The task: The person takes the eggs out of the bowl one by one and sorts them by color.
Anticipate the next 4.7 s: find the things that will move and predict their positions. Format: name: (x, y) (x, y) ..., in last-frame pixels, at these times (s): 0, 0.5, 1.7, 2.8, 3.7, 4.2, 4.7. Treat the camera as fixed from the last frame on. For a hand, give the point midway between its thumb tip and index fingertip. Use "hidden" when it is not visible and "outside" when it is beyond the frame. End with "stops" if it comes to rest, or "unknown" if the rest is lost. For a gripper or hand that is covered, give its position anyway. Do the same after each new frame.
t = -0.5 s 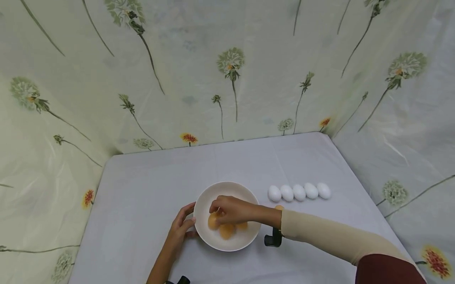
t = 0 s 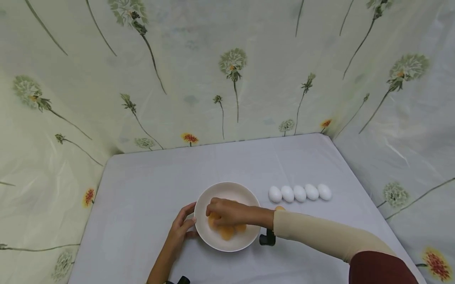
brown egg: (214, 221) (213, 220) hidden (253, 202) (295, 211) stops
right hand: (220, 218) (220, 218) (222, 219) (255, 200) (295, 207) (295, 211) (296, 212)

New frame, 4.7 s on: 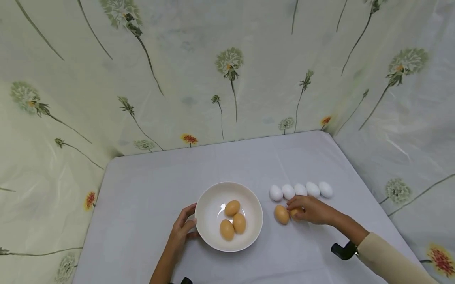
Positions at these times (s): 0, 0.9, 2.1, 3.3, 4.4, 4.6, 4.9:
brown egg: (232, 207) (232, 207) (232, 207) (230, 210) (223, 215) (221, 216) (219, 216)
right hand: (296, 210) (297, 209) (268, 199) (241, 206) (230, 214) (227, 214) (225, 215)

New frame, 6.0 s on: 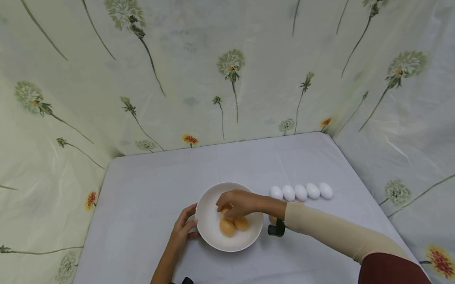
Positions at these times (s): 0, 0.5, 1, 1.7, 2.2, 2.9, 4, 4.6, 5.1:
brown egg: (226, 211) (240, 203) (268, 193) (307, 200) (315, 208) (313, 212) (312, 213) (318, 212) (318, 212)
right hand: (231, 211) (244, 203) (271, 194) (308, 198) (314, 205) (312, 209) (313, 210) (313, 202) (291, 196)

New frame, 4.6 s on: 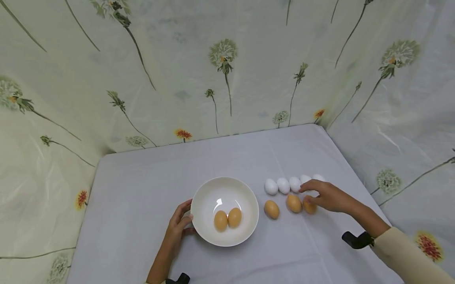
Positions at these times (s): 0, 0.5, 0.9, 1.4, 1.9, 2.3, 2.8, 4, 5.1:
brown egg: (220, 220) (220, 220) (220, 220) (220, 220) (220, 220) (219, 221) (217, 223) (221, 217) (298, 189)
right hand: (307, 194) (287, 190) (259, 193) (236, 206) (231, 213) (226, 217) (223, 221) (226, 216) (299, 188)

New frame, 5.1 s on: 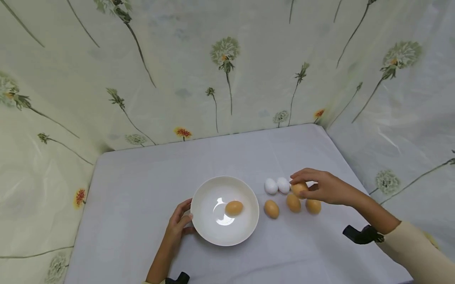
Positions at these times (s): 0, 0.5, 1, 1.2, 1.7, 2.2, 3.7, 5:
brown egg: (299, 189) (328, 194) (328, 199) (326, 201) stops
right hand: (300, 188) (327, 193) (326, 197) (324, 199) (320, 201) (321, 200) (281, 185) (240, 200)

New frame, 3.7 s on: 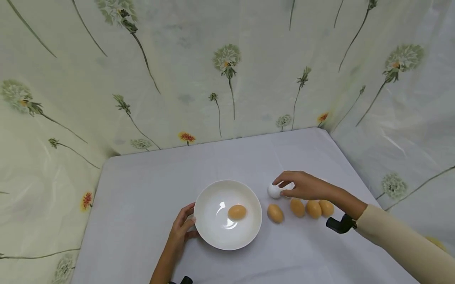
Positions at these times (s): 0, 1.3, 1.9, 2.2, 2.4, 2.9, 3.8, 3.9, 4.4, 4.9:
brown egg: (237, 212) (237, 212) (236, 213) (233, 213) (233, 213) (241, 201) (317, 188) (323, 190) (339, 198) (338, 201)
right hand: (284, 188) (242, 203) (241, 211) (239, 214) (239, 213) (245, 202) (316, 186) (323, 188) (337, 193) (335, 195)

